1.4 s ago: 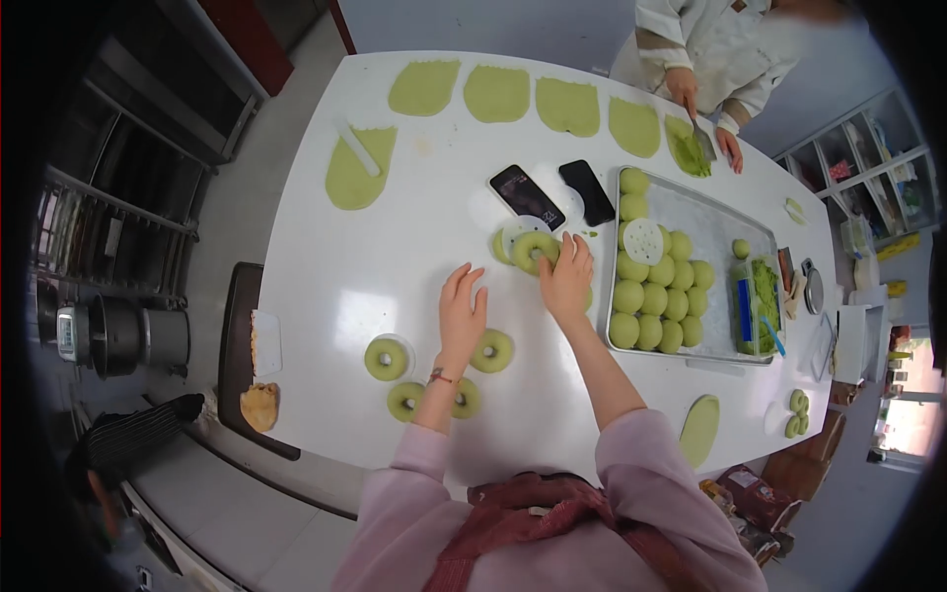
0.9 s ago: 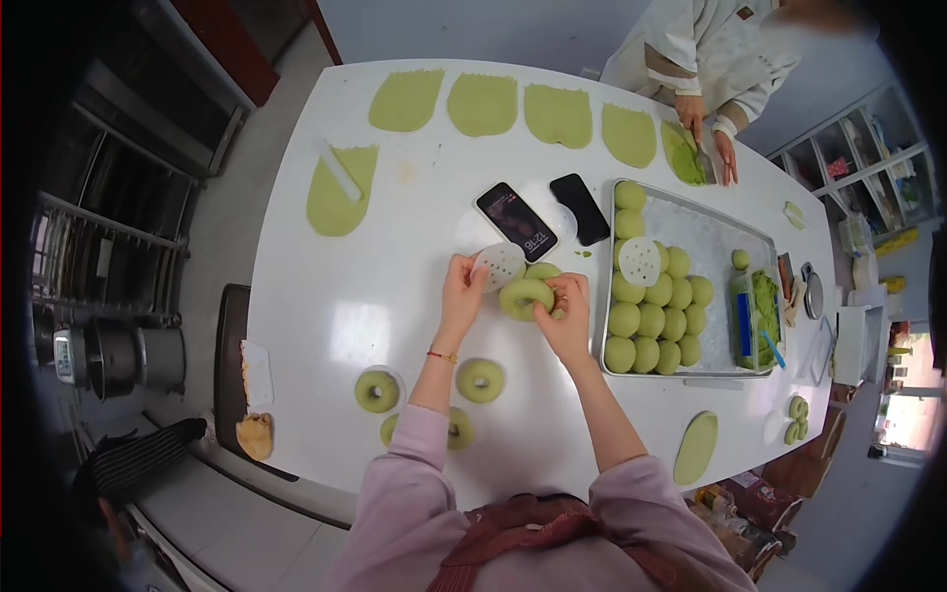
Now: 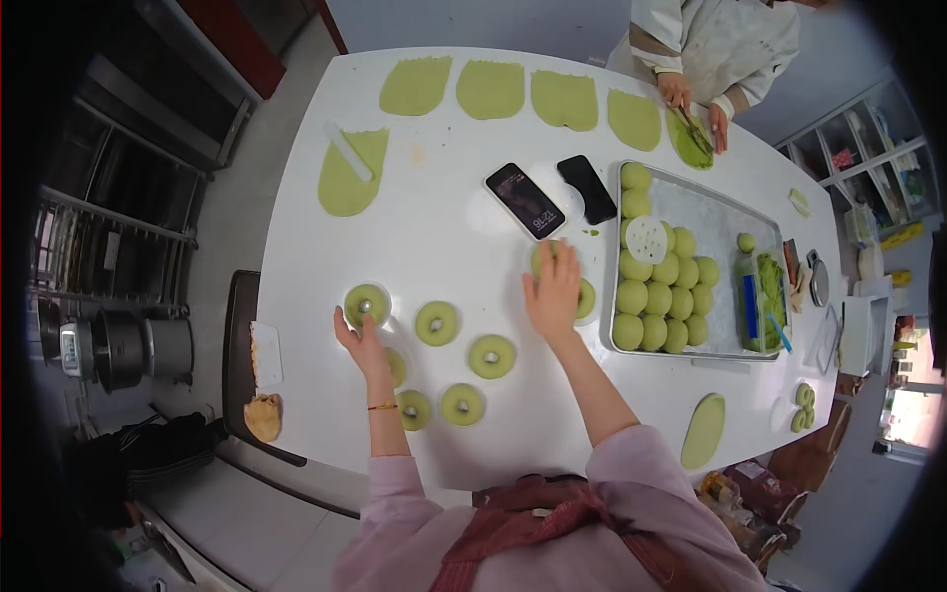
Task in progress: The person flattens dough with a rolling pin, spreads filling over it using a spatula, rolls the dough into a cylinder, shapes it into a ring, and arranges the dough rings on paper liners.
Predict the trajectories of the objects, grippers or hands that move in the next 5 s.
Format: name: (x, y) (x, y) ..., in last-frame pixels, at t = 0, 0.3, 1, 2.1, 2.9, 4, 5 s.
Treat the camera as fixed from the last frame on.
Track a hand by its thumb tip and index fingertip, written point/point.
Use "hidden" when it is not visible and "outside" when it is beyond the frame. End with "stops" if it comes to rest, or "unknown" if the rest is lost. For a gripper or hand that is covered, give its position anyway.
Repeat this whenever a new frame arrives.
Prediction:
green dough ring: (436, 323) (420, 341) stops
green dough ring: (549, 259) (476, 311) stops
green dough ring: (579, 297) (570, 296) (500, 413) (494, 407) stops
left hand: (368, 315)/(344, 305) (407, 330)/(385, 310) (496, 443)/(491, 420) (598, 500)/(596, 482) (602, 489)/(594, 482) (597, 492)/(597, 477) (591, 495)/(592, 481)
right hand: (517, 285)/(529, 248) (547, 311)/(553, 277) (545, 421)/(542, 407) (609, 507)/(604, 502) (613, 498)/(610, 496) (607, 489)/(603, 484) (608, 497)/(605, 487)

